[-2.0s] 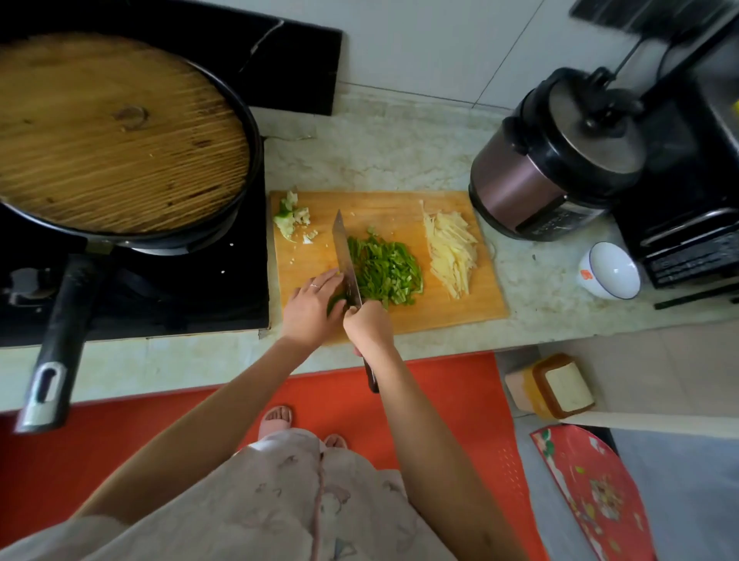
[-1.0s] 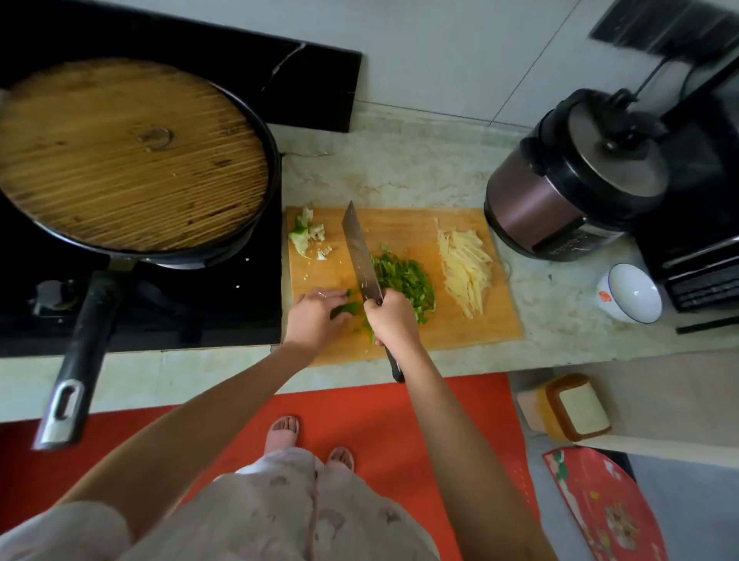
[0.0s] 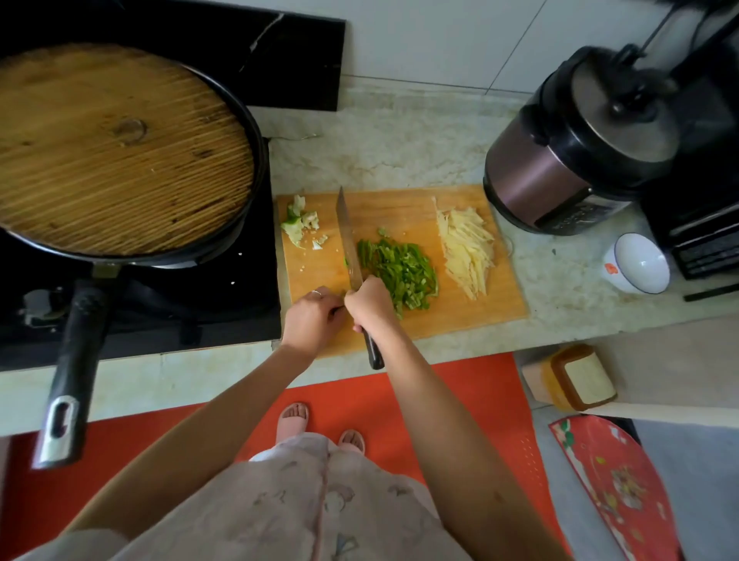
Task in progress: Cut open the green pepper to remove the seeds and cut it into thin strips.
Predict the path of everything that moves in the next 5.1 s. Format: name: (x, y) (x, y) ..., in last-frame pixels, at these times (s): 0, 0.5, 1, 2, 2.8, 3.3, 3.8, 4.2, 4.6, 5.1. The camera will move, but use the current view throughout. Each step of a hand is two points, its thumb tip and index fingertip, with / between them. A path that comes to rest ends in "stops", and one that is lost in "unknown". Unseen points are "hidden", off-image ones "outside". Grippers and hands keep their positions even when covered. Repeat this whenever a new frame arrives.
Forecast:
steel cleaver with black handle: (351, 257) (353, 283) (349, 280) (345, 287) (347, 304) (360, 282) (360, 313) (419, 279) (448, 291) (463, 296)
left hand: (338, 311)/(339, 314) (334, 313)/(335, 315) (336, 308)/(336, 317) (337, 313)/(337, 319) (337, 309)/(334, 315) (337, 311)/(340, 315) (297, 273)/(305, 267) (309, 278)/(318, 273) (341, 294)/(351, 294) (382, 378)/(408, 366)
right hand: (354, 291)/(355, 289) (361, 322)/(364, 321) (352, 323)/(355, 315) (351, 322)/(351, 315) (358, 346)/(358, 346) (364, 318)/(363, 320) (367, 355)/(372, 361) (424, 320)/(423, 326) (451, 323)/(457, 326) (467, 339)/(471, 341)

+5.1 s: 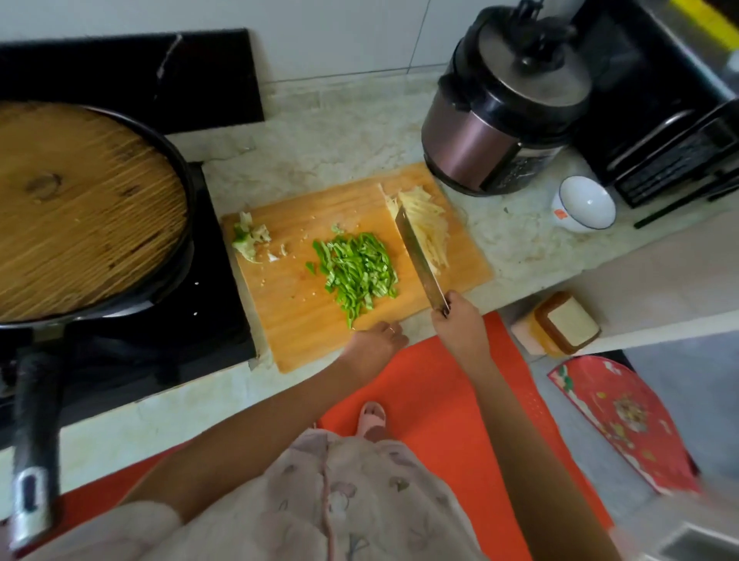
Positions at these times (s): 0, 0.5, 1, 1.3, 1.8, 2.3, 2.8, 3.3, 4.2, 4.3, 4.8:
steel cleaver with black handle: (425, 272) (430, 264) (414, 261) (396, 265) (399, 242) (428, 222) (356, 222) (335, 222) (328, 226) (328, 229) (302, 257)
pile of green pepper strips: (356, 272) (356, 272) (366, 270) (369, 272) (369, 274) (346, 261) (366, 251) stops
pepper core and seed scraps: (249, 237) (249, 237) (249, 237) (249, 237) (249, 237) (249, 237) (249, 237) (249, 237) (259, 226) (262, 226) (279, 236)
left hand: (369, 370)/(391, 352) (365, 289)/(372, 285) (339, 267)/(349, 256) (349, 254)/(346, 240) (353, 238)/(353, 233) (413, 283)/(399, 250) (260, 221)/(254, 217) (255, 232)/(226, 218) (260, 212)/(249, 202) (258, 211)/(252, 203) (272, 225)/(266, 220)
right hand: (438, 312)/(442, 313) (439, 295)/(445, 297) (428, 289)/(435, 287) (412, 298)/(410, 290) (415, 271)/(420, 270) (444, 253)/(460, 263) (359, 246)/(360, 265) (340, 250)/(338, 261) (323, 247)/(324, 255) (322, 250)/(322, 259) (305, 290)/(309, 297)

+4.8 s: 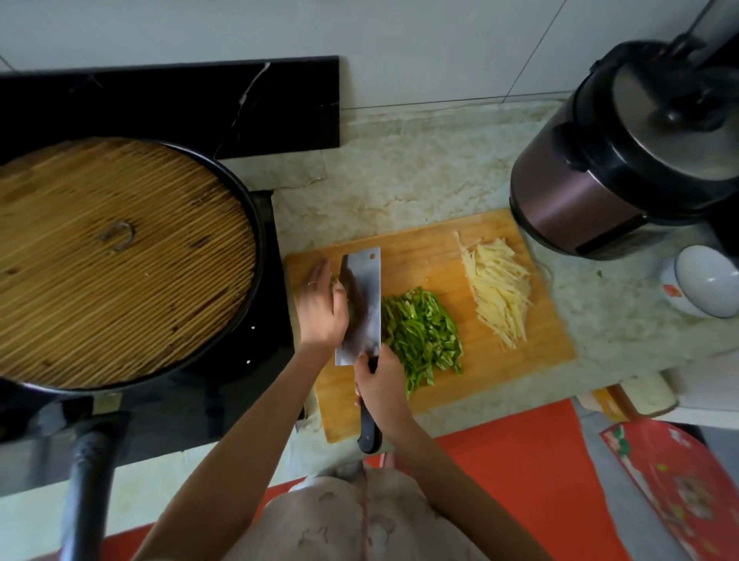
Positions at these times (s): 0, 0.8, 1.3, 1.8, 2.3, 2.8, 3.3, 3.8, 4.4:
steel cleaver with black handle: (363, 318) (368, 324) (392, 323) (405, 326) (411, 325) (406, 331) (406, 330) (414, 329) (600, 385)
pepper core and seed scraps: (339, 286) (370, 306) (391, 310) (404, 314) (410, 313) (404, 318) (402, 317) (411, 314) (602, 371)
left hand: (335, 281)/(327, 266) (361, 293)/(375, 275) (309, 297)/(320, 273) (330, 338)/(342, 323) (327, 333)/(337, 327) (354, 297)/(354, 292) (378, 325)/(422, 295) (355, 270)/(365, 266) (551, 313)/(582, 308)
right hand: (361, 355)/(366, 368) (360, 362)/(365, 371) (392, 358)/(394, 366) (405, 362)/(407, 370) (412, 361)/(414, 369) (407, 366)/(412, 376) (409, 367)/(414, 372) (419, 365)/(422, 370) (593, 425)/(593, 435)

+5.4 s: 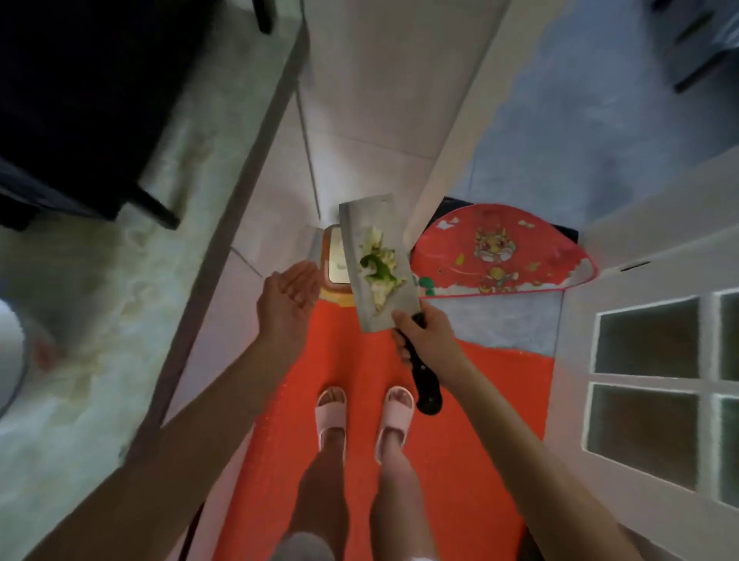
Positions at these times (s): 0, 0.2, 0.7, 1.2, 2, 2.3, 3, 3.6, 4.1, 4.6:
steel cleaver with black handle: (382, 278) (398, 252) (388, 275) (373, 283) (376, 273) (378, 271) (386, 275) (396, 281) (268, 343) hidden
pepper core and seed scraps: (379, 270) (395, 246) (385, 273) (371, 281) hidden hidden hidden hidden hidden hidden
cream trash bin lid: (339, 256) (339, 256) (359, 245) (359, 236) (359, 235) (357, 235) (360, 234) (367, 265) stops
left hand: (284, 272)/(311, 266) (319, 249)/(340, 245) (339, 266)/(350, 270) (338, 255)/(348, 259) (379, 268)/(354, 255) (361, 257)/(344, 255) (349, 267)/(352, 262) (337, 275)/(342, 270) (249, 384)/(267, 377) unknown
right hand: (396, 311)/(398, 320) (409, 275)/(412, 281) (398, 294)/(403, 294) (387, 299)/(391, 297) (377, 280)/(379, 280) (384, 279)/(388, 278) (395, 286)/(399, 284) (404, 303)/(406, 302) (314, 385)/(329, 389) unknown

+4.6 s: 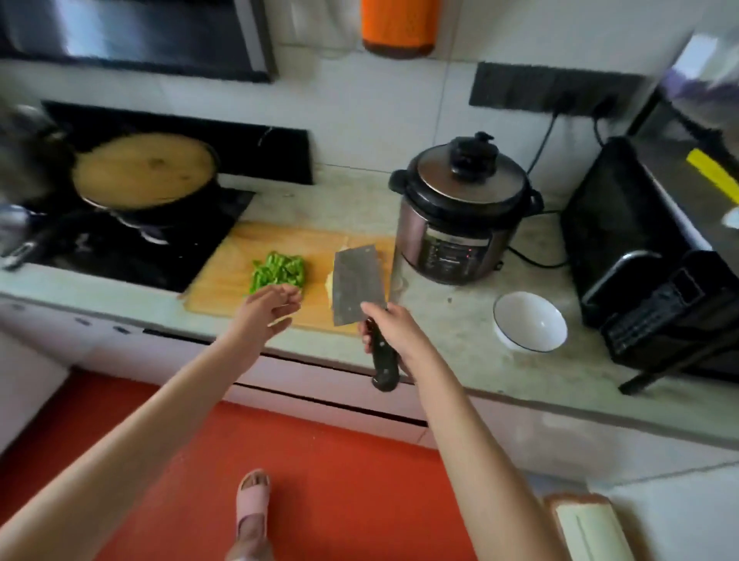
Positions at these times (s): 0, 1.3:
steel cleaver with black handle: (360, 295) (211, 253)
left hand: (281, 294)/(295, 290) (196, 264)/(196, 261)
right hand: (359, 307)/(359, 319) (208, 266)/(225, 266)

